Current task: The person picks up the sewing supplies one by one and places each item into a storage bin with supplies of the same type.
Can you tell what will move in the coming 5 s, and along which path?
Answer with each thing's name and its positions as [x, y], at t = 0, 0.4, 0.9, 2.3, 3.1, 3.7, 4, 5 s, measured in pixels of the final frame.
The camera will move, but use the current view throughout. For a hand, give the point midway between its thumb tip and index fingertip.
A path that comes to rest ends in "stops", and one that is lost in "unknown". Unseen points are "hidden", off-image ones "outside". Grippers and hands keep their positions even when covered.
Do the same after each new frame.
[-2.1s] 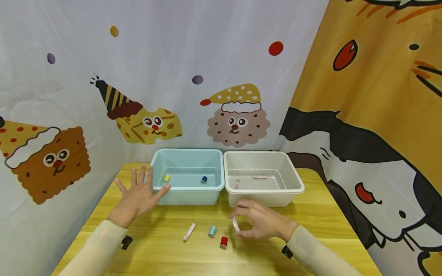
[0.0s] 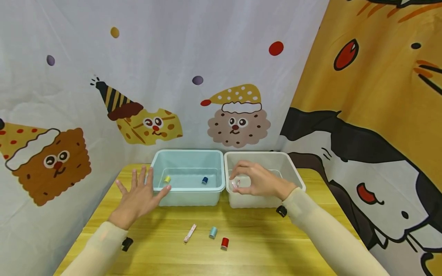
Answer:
small pink-white sewing clip: [233, 185] [232, 176] [233, 165] [237, 156] [234, 182] stops
right hand: [233, 186] [231, 177] [232, 167] [236, 158] [236, 158] [236, 161] [237, 164] [240, 180]

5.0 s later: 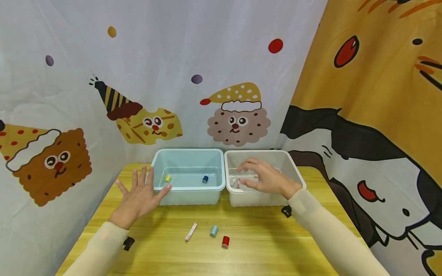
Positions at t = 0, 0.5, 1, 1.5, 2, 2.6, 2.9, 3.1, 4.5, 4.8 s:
right hand: [240, 179] [238, 191] [240, 198] [239, 205] [237, 212] [235, 218] [232, 225] [231, 231] [223, 247] [223, 248]

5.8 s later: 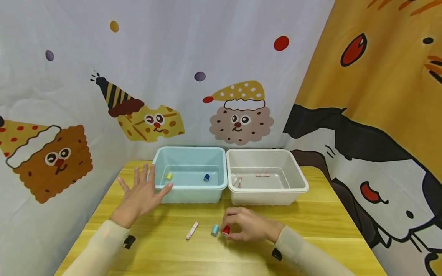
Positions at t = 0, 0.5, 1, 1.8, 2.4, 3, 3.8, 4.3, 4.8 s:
red thread spool: [226, 231] [224, 219] [218, 201] [210, 174] [206, 164] [198, 159] [193, 154] [196, 174] [196, 174]
right hand: [225, 237] [222, 225] [217, 207] [209, 180] [203, 169] [196, 164] [190, 159] stops

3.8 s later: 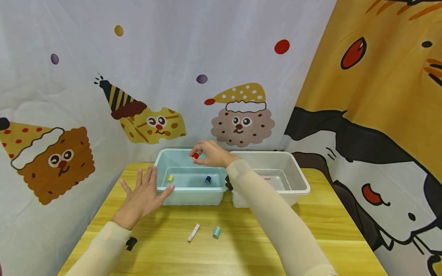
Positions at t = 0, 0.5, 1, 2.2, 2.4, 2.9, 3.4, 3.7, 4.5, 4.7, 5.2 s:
red thread spool: [195, 156] [198, 175] stops
right hand: [192, 161] [192, 160] [193, 161] [197, 176] [198, 182] [205, 196] [209, 207] [211, 214] [214, 231] [214, 233] [215, 237]

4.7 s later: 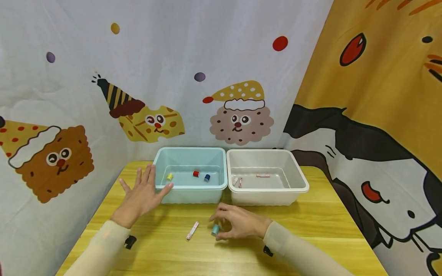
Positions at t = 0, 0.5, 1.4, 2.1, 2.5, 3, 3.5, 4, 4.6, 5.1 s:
light blue thread spool: [215, 229] [215, 229] [216, 227] [215, 223] [214, 220] [212, 210] [210, 198] [210, 187] [204, 174] [204, 161]
right hand: [213, 232] [213, 235] [215, 233] [213, 227] [212, 224] [210, 216] [209, 203] [208, 192] [204, 176] [202, 164]

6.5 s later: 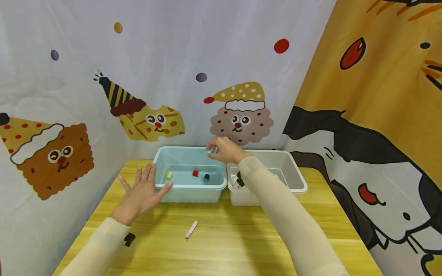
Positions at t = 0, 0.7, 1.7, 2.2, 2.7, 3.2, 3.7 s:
right hand: [208, 154] [207, 154] [204, 164] [203, 175] [201, 187] [200, 197] [199, 205]

